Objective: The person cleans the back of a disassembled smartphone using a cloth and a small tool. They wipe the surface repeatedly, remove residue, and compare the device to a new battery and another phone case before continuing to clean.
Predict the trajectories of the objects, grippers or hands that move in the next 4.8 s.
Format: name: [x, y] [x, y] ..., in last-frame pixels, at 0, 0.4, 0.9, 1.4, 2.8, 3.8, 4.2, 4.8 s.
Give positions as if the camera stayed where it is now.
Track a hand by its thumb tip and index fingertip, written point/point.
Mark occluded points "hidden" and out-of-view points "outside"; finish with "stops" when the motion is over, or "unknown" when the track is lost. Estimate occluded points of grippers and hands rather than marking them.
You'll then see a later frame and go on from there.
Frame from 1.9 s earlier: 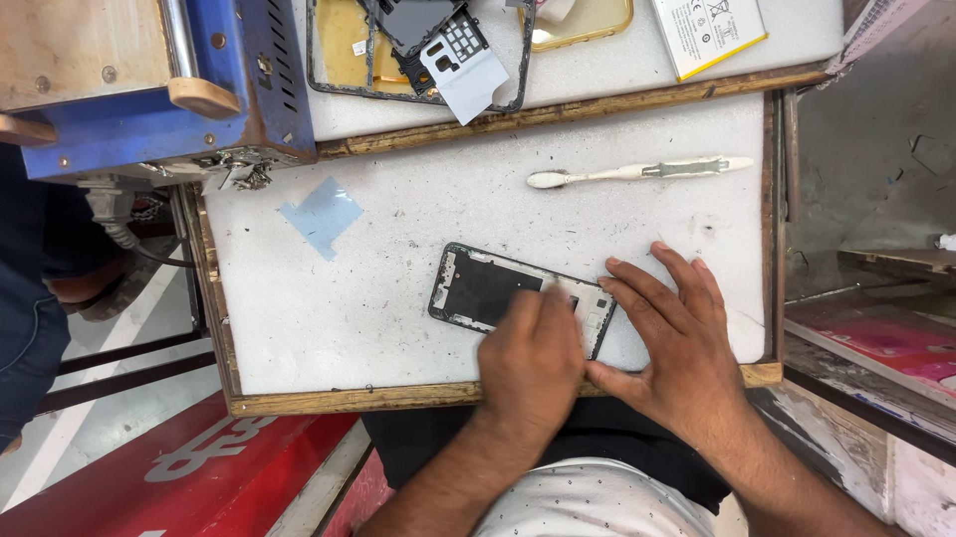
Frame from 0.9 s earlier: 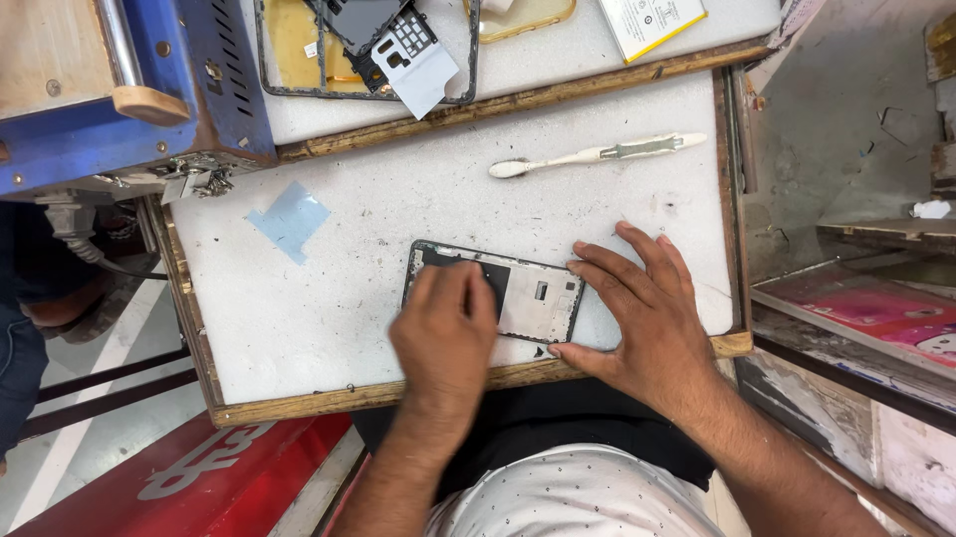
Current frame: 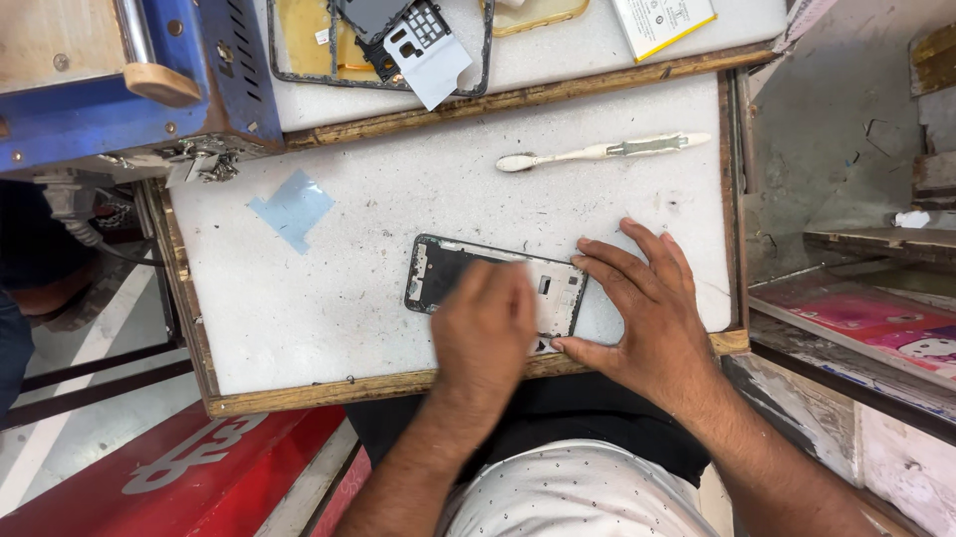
smartphone mid-frame chassis: [496, 288] [498, 285] [501, 290] [525, 316] [514, 261] [533, 272] [533, 269] [557, 257]
small metal scraper blade: hidden hidden hidden [420, 316] hidden [411, 209] stops
pink floral cloth: hidden hidden outside outside outside outside outside [506, 270]
left hand: [520, 276]/[518, 270] [444, 253]/[442, 253] [497, 312]/[504, 289] [415, 331]/[395, 306] [539, 224]/[534, 205] outside outside [529, 242]/[490, 210]
right hand: [561, 351]/[580, 264] [559, 351]/[578, 261] [568, 350]/[582, 265] [628, 348]/[655, 245] [566, 280]/[569, 216] [596, 282]/[583, 212] [598, 281]/[588, 211] [582, 275]/[570, 221]

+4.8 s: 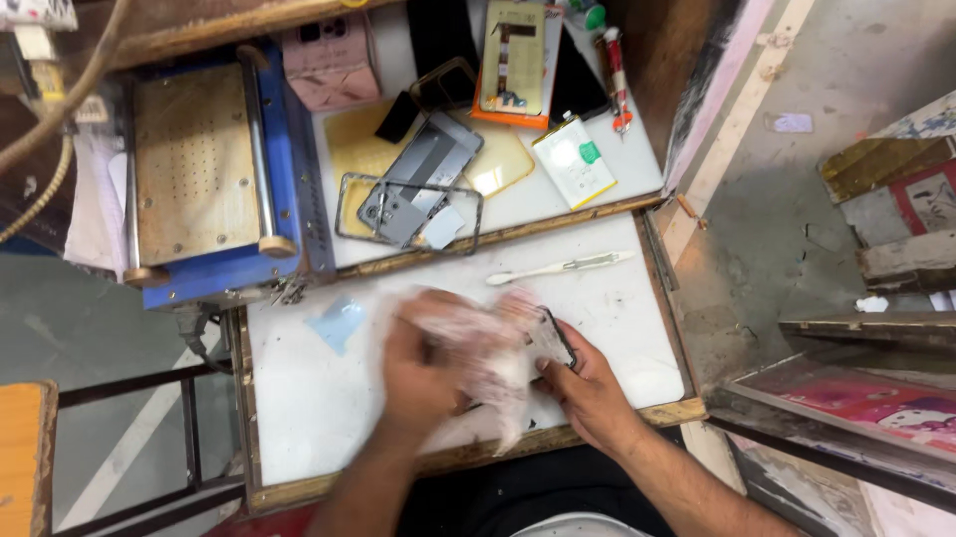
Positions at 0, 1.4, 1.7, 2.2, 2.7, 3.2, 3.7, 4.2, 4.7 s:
smartphone mid-frame chassis: [526, 352] [515, 354] [524, 359] [517, 343] [530, 397] [531, 360] [570, 333] [573, 339] [588, 341]
pink floral cloth: [481, 351] [391, 413] [417, 402] [464, 396] [520, 353] [504, 359] [464, 403] [440, 418] [339, 406]
left hand: [489, 323]/[465, 303] [380, 360]/[367, 350] [398, 343]/[386, 322] [415, 345]/[405, 332] [494, 344]/[495, 326] [484, 349]/[485, 326] [500, 405]/[505, 380] [408, 398]/[405, 377] [294, 380]/[311, 349]
right hand: [544, 365]/[534, 326] [553, 364]/[551, 321] [564, 372]/[571, 319] [527, 393]/[530, 338] [533, 328]/[499, 317] [575, 321]/[524, 280] [636, 294]/[581, 240] [656, 274]/[574, 235] [680, 305]/[627, 272]

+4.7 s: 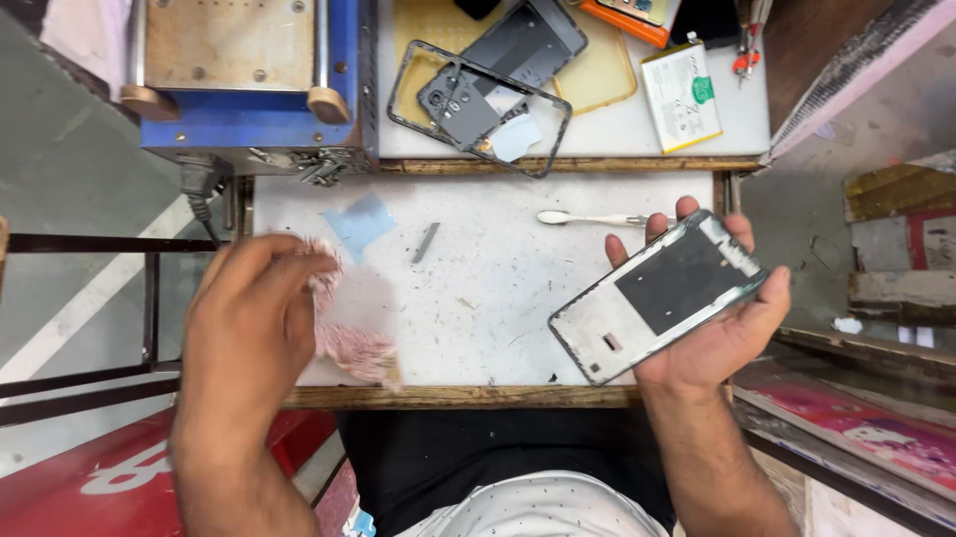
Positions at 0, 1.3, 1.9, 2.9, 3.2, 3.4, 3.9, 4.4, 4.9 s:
smartphone mid-frame chassis: [657, 297] [556, 371] [554, 370] [554, 370] [554, 370] [551, 367] [568, 337] [573, 342] [555, 338]
small metal scraper blade: [426, 242] hidden [460, 306] [460, 308] [454, 310] [446, 309] [428, 306] stops
pink floral cloth: [344, 328] [272, 283] [272, 283] [272, 283] [272, 283] [272, 283] [272, 283] [476, 264] [399, 250]
left hand: [302, 296]/[327, 261] [503, 311]/[497, 305] [514, 316]/[507, 311] [526, 325]/[519, 316] [516, 318]/[508, 315] [500, 310]/[492, 312] [383, 274]/[361, 244] [503, 310]/[526, 284] [393, 275]/[410, 237]
right hand: [786, 273]/[729, 224] [605, 390]/[593, 366] [602, 390]/[594, 364] [604, 390]/[597, 363] [601, 390]/[595, 363] [600, 384]/[590, 360] [616, 352]/[603, 322] [605, 342]/[589, 316] [602, 347]/[590, 316]

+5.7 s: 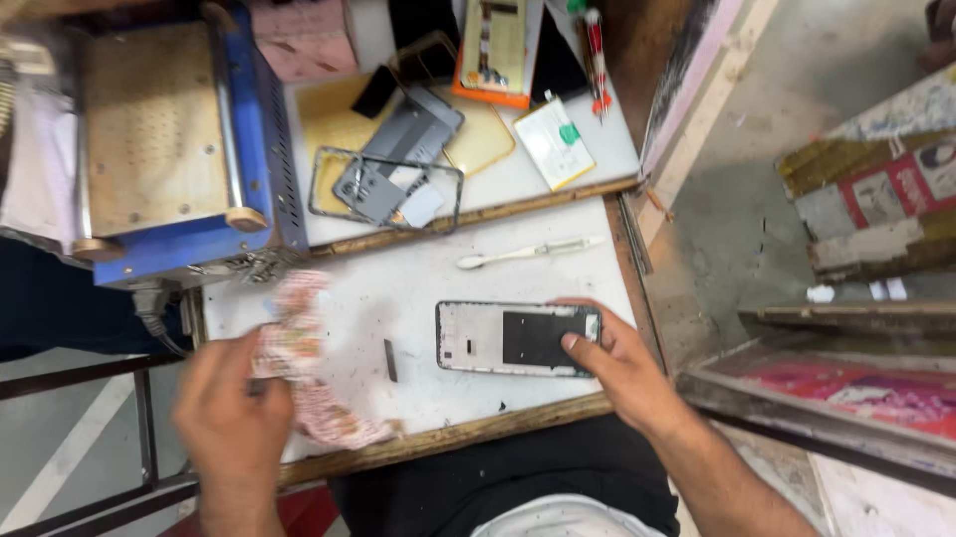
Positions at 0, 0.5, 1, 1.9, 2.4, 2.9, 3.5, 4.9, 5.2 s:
smartphone mid-frame chassis: [518, 339] [504, 362] [512, 352] [525, 334] [508, 351] [508, 351] [508, 351] [502, 332] [508, 336]
pink floral cloth: [306, 365] [260, 333] stops
replacement phone screen with flex cable: [496, 42] [496, 42] [496, 42] [496, 42] [484, 23] [478, 116] [451, 320] [387, 337] [408, 378]
left hand: [273, 361]/[262, 321] [471, 439]/[451, 376] [516, 473]/[505, 456] [419, 219]/[389, 183] [517, 71]/[485, 0] [486, 182]/[441, 74] [369, 338]/[437, 316] [410, 393]/[370, 334] [428, 431]/[379, 369]
right hand: [566, 340]/[550, 311] [546, 339]/[534, 317] [744, 442]/[720, 394] [571, 347]/[558, 276] [561, 327]/[558, 286] [567, 253]/[564, 207] [480, 310]/[462, 272] [569, 371]/[560, 270] [588, 364]/[609, 233]

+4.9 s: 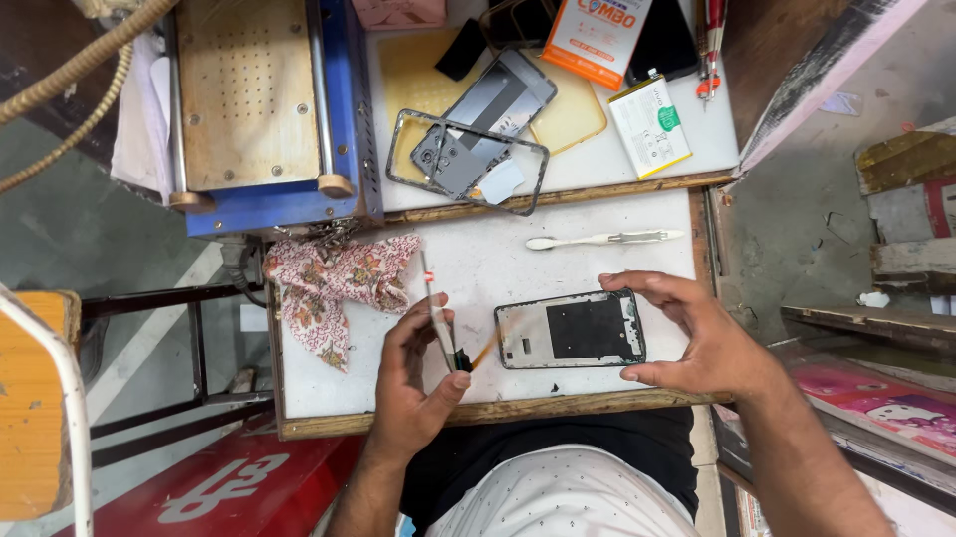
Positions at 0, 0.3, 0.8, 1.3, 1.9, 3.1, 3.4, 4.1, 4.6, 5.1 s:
smartphone mid-frame chassis: [569, 331] [581, 340] [581, 354] [574, 365] [589, 372] [578, 374] [596, 377] [557, 365] [563, 354] [555, 344]
replacement phone screen with flex cable: [441, 313] [457, 358] [450, 392] [475, 410] [527, 382] [579, 370] [597, 374] [557, 364] [567, 354] [566, 342]
left hand: [465, 376]/[429, 310] [477, 415]/[438, 348] [470, 447]/[422, 371] [487, 469]/[452, 379] [536, 445]/[509, 358] [590, 440]/[575, 353] [487, 400]/[510, 371] [482, 402]/[495, 390] [517, 422]/[508, 390] [535, 411]/[526, 373]
right hand: [627, 379]/[640, 278] [657, 379]/[704, 250] [667, 400]/[715, 265] [654, 411]/[697, 281] [644, 423]/[679, 294] [646, 422]/[613, 294] [707, 407]/[659, 280] [650, 336]/[637, 285] [628, 302]/[627, 265] [600, 291]/[573, 270]

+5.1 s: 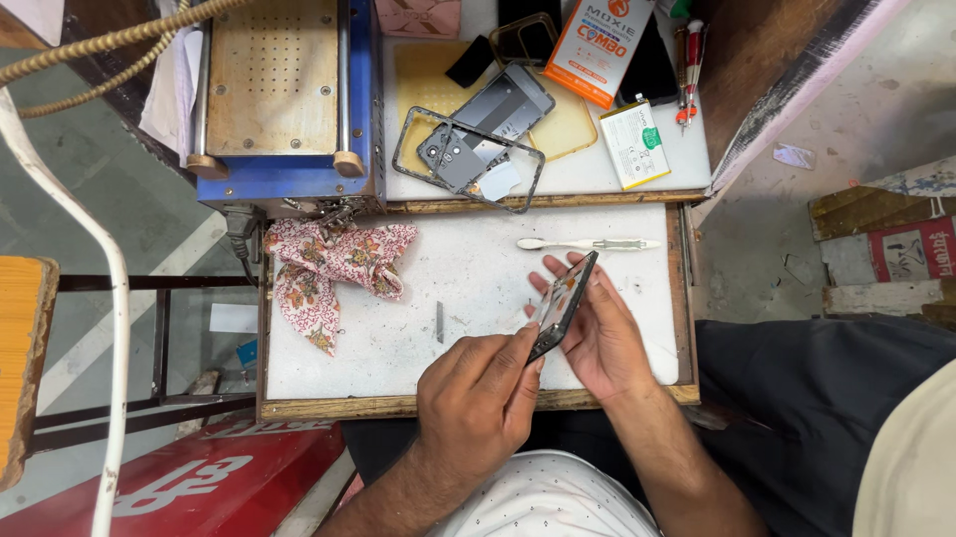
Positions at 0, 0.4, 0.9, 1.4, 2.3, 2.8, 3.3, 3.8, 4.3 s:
smartphone mid-frame chassis: [557, 309] [562, 312] [557, 308] [573, 297] [600, 282] [591, 287] [568, 260] [535, 283] [536, 293]
replacement phone screen with flex cable: [566, 310] [572, 315] [567, 311] [578, 303] hidden hidden [567, 263] [535, 281] [536, 292]
left hand: [537, 363]/[533, 323] [557, 367]/[550, 329] [552, 351]/[546, 317] [561, 346]/[543, 307] [588, 379]/[551, 319] [549, 332]/[560, 307] [523, 295]/[516, 276] [461, 292]/[468, 277] [467, 305]/[473, 292]
right hand: [596, 273]/[572, 257] [613, 275]/[579, 248] [613, 275]/[573, 256] [627, 269]/[598, 235] [701, 248]/[654, 205] [676, 241]/[625, 214] [629, 242]/[602, 222] [616, 292]/[620, 264] [623, 302]/[633, 274]

